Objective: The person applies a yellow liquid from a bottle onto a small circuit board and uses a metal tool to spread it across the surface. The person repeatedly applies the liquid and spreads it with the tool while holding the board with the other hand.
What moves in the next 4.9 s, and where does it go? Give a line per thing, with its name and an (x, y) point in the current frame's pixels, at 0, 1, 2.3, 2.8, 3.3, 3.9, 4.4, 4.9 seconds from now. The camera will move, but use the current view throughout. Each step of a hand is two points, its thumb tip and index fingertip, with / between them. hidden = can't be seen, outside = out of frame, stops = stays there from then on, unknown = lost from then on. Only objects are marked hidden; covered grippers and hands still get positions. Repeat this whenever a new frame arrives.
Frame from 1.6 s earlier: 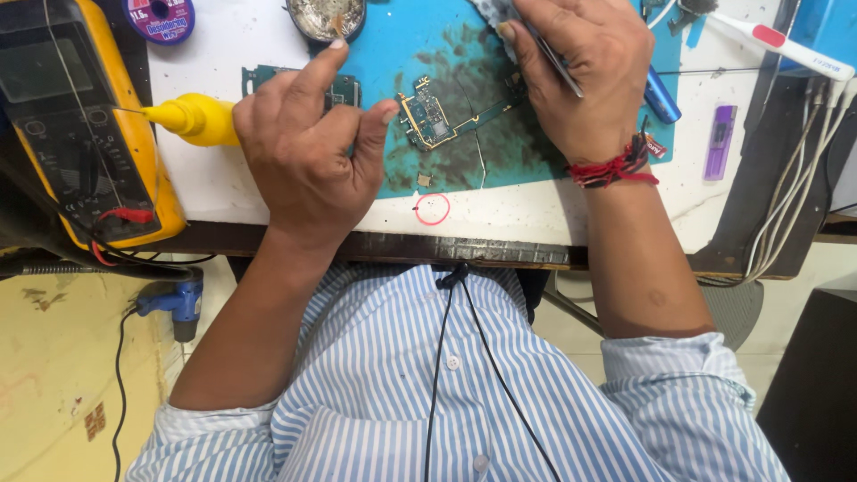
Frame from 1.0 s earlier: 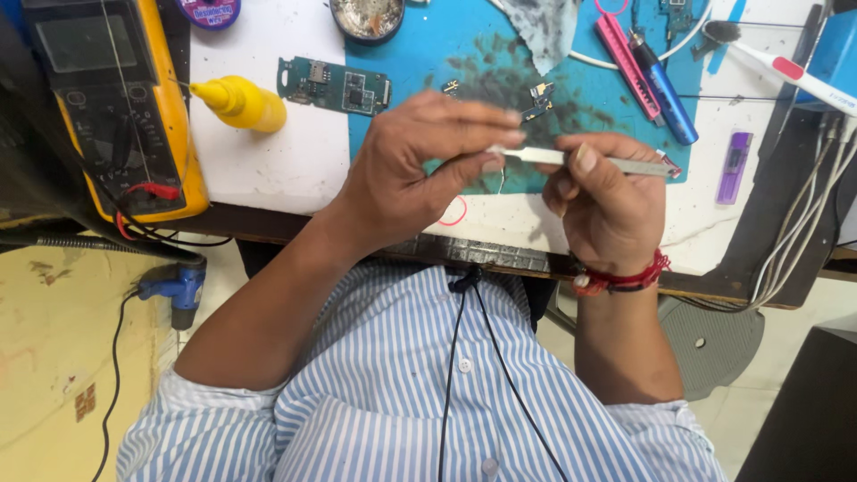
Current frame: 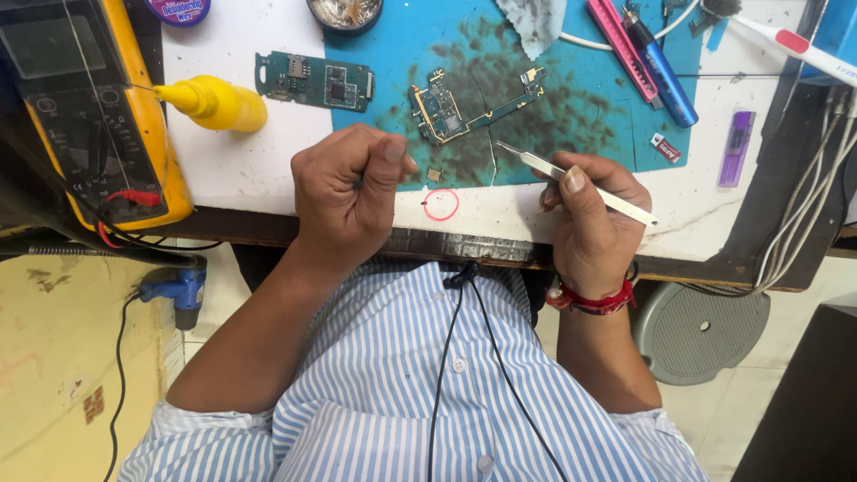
metal tweezers: (578, 183) (538, 197) (549, 174) (553, 160) stops
yellow squeeze bottle with needle tip: (218, 104) (218, 104) (218, 104) (323, 115) (367, 80) stops
left hand: (399, 139)/(399, 166) (441, 156)/(430, 141) (343, 194)/(255, 178) (351, 126)/(317, 75) (331, 84)/(353, 65) (339, 88)/(355, 71) (339, 92)/(359, 69) (334, 91)/(357, 61)
right hand: (575, 176)/(563, 157) (513, 204)/(520, 172) (536, 176)/(534, 155) (529, 157)/(536, 143) (518, 157)/(526, 140) stops

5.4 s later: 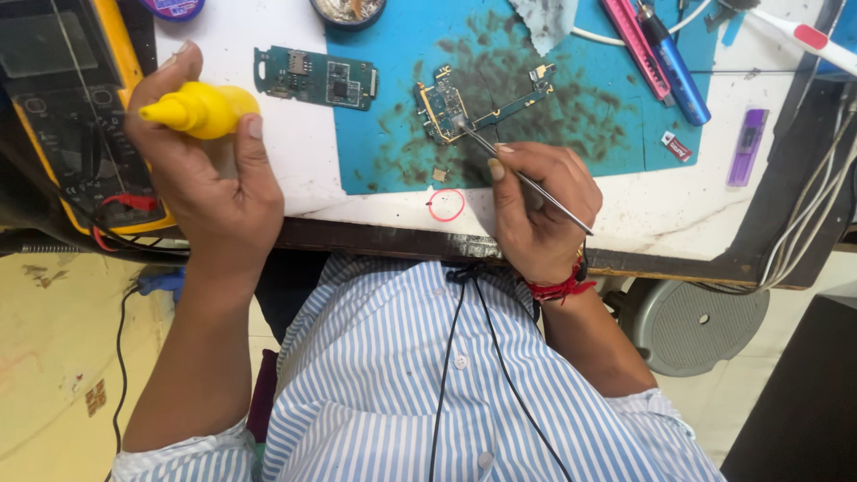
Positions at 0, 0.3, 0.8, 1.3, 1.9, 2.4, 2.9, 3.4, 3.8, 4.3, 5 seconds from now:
metal tweezers: (528, 181) (525, 177) (533, 180) (539, 182) (530, 172) (526, 181) (524, 179) (521, 177) (521, 180) (517, 180) (506, 190)
left hand: (248, 121)/(175, 84) (289, 181)/(143, 161) (444, 153)/(423, 51) (447, 151)/(424, 57) (448, 154)/(431, 68) (446, 154)/(433, 72) stops
right hand: (496, 158)/(503, 151) (493, 160)/(501, 151) (505, 160)/(511, 151) (512, 163)/(514, 153) (509, 160)/(515, 144) (499, 164)/(504, 149) (497, 161)/(504, 146) (493, 164)/(500, 149) (492, 164)/(500, 149) (489, 167)/(496, 153) (492, 182)/(494, 162)

